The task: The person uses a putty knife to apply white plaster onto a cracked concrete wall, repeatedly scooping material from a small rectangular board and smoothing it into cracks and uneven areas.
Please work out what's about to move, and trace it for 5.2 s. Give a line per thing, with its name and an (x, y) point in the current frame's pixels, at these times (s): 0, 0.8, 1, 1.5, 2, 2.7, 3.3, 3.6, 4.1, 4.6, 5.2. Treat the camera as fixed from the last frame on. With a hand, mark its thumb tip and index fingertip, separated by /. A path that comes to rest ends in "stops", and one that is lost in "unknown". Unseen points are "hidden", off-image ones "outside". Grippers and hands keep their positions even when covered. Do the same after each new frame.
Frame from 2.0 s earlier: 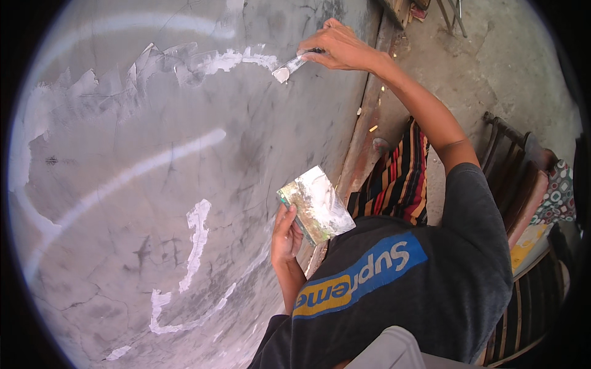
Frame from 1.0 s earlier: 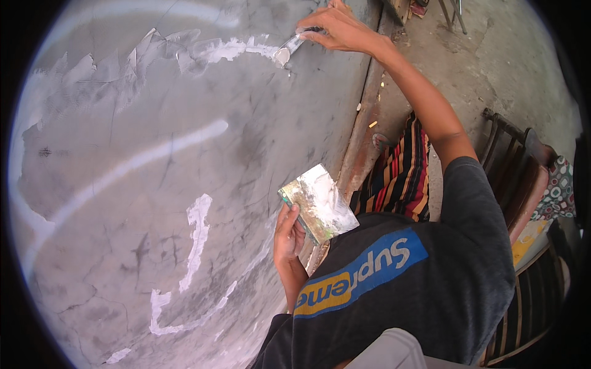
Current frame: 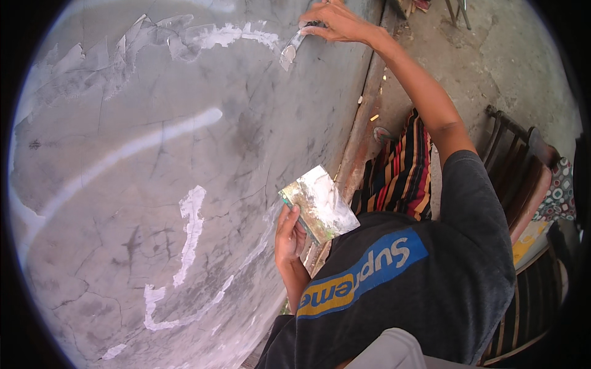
putty knife with wooden handle: (299, 38) (300, 53) (303, 45) (327, 33) (315, 62) (291, 70) (305, 69) (310, 58) (363, 186) (352, 219) (445, 249)
small rectangular plaster board: (319, 205) (320, 204) (320, 203) (319, 204) (318, 202) (318, 199) (319, 196) (318, 196) (333, 179) (349, 208) (386, 242)
right hand: (307, 34)/(306, 26) (311, 49)/(309, 43) (310, 41)/(310, 35) (331, 33)/(334, 26) (318, 76)/(318, 58) (298, 92)/(290, 70) (318, 80)/(306, 66) (326, 71)/(313, 57) (368, 193)/(359, 173) (373, 220)/(349, 222) (464, 243)/(452, 251)

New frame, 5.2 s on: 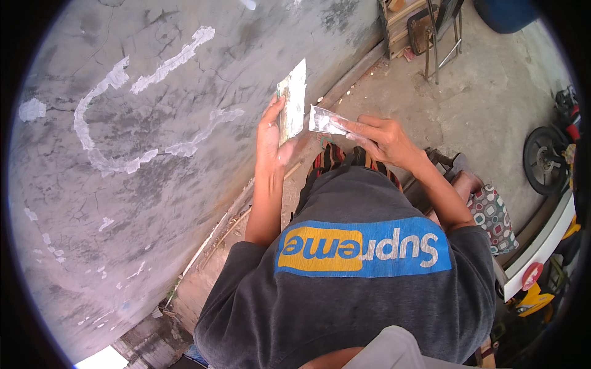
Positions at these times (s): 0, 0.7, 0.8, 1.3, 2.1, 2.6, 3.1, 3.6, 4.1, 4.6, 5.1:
putty knife with wooden handle: (336, 125) (342, 138) (356, 133) (378, 124) (376, 142) (380, 168) (324, 188) (336, 186) (326, 187) (337, 131) (358, 86)
small rectangular plaster board: (292, 101) (290, 96) (287, 96) (277, 98) (314, 107) (233, 131) (255, 134) (259, 142) (280, 130) (319, 100) (332, 92)
left hand: (281, 95)/(287, 89) (282, 95)/(287, 91) (281, 96)/(285, 93) (269, 97)/(271, 87) (304, 98)/(305, 88) (233, 132)/(243, 112) (248, 126)/(257, 124) (252, 134)/(259, 134) (271, 120)/(280, 122) (311, 94)/(317, 90) (326, 87)/(329, 81)
right hand: (356, 137)/(340, 118) (352, 149)/(342, 130) (361, 150)/(355, 128) (389, 139)/(376, 122) (379, 134)/(377, 146) (374, 176)/(381, 175) (316, 195)/(324, 201) (331, 195)/(338, 199) (322, 188)/(318, 192) (334, 127)/(332, 129) (361, 83)/(356, 83)

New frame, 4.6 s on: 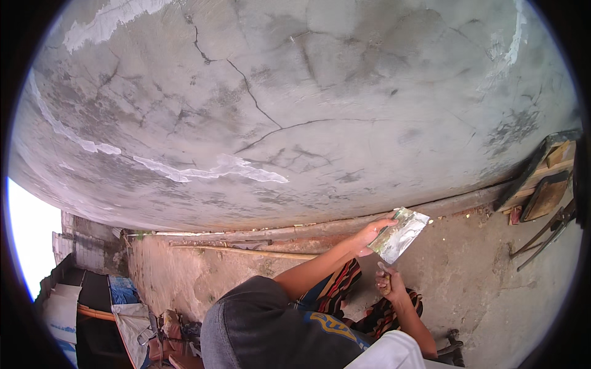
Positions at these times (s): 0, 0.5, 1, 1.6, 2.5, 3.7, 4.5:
putty knife with wooden handle: (386, 272) (446, 229) (422, 153) (423, 137) (419, 255) (412, 247) (414, 247)
small rectangular plaster board: (398, 235) (416, 221) (371, 230) (367, 246) (379, 234) (387, 226) (387, 224)
left hand: (395, 221)/(405, 218) (415, 213)/(422, 205) (366, 222)/(376, 212) (361, 238)/(370, 228) (371, 227)/(375, 217) (377, 220)/(386, 219) (379, 218)/(389, 216)
right hand: (386, 265)/(382, 265) (453, 228)/(446, 223) (399, 149)/(414, 148) (397, 137)/(413, 145) (416, 258)/(420, 251) (411, 253)/(412, 247) (411, 251)/(414, 242)

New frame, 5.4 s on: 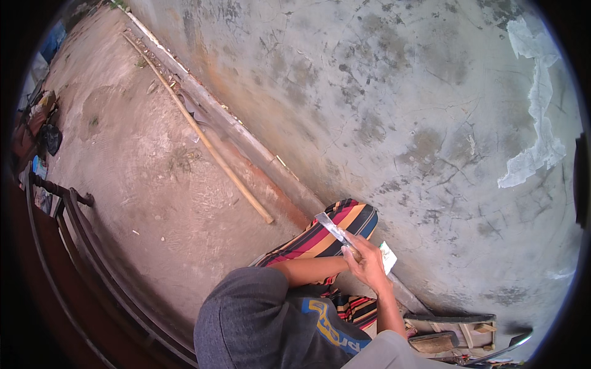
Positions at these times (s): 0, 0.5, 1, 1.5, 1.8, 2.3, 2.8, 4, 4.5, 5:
putty knife with wooden handle: (340, 236) (378, 237) (416, 284) (403, 277) (407, 303) (439, 287) (447, 263) (265, 75) (318, 45) (328, 34)
small rectangular plaster board: (387, 257) (372, 262) (381, 242) (383, 248) (385, 247) (377, 259) (376, 256) (254, 131) (208, 119) (217, 122)
left hand: (386, 252)/(389, 255) (379, 244)/(384, 247) (381, 232)/(383, 225) (385, 243)/(387, 235) (387, 240)/(386, 233) (387, 243)/(385, 251) (377, 245)/(379, 246) (230, 134)/(245, 140) (185, 125)/(202, 122) (192, 125)/(209, 124)
right hand: (346, 251)/(344, 232) (389, 254)/(385, 239) (419, 301)/(421, 289) (409, 293)/(408, 281) (414, 311)/(411, 302) (442, 296)/(440, 282) (447, 273)/(449, 254) (268, 87)/(268, 76) (332, 73)/(312, 46) (347, 59)/(322, 34)

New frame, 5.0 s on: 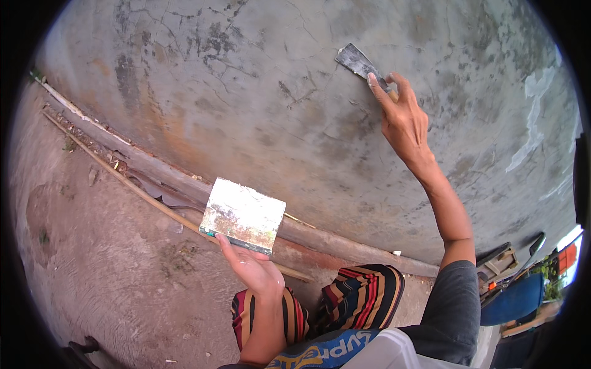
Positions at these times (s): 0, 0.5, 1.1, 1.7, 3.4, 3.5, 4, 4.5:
putty knife with wooden handle: (370, 74) (366, 72) (403, 71) (397, 64) (374, 94) (374, 85) (349, 81) (346, 68)
right hand: (392, 102)/(372, 76) (402, 104)/(373, 79) (441, 99)/(412, 76) (434, 87)/(407, 64) (378, 129)/(368, 97) (374, 124)/(365, 89) (342, 114)/(347, 86) (351, 108)/(341, 72)

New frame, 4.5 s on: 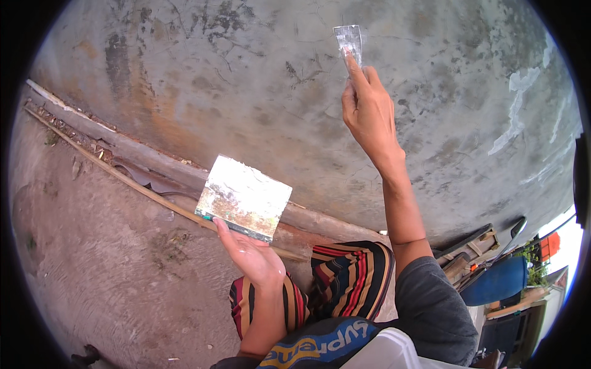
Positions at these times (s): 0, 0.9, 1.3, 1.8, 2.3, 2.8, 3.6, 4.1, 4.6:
putty knife with wooden handle: (352, 54) (404, 54) (367, 49) (381, 51) (377, 47) (372, 50) (362, 61) (354, 70) (340, 117)
right hand: (354, 91)/(347, 56) (423, 66)/(400, 52) (397, 61)/(368, 47) (415, 66)/(384, 48) (407, 64)/(378, 47) (409, 79)/(384, 48) (358, 69)/(365, 50) (349, 79)/(358, 62) (334, 123)/(336, 101)

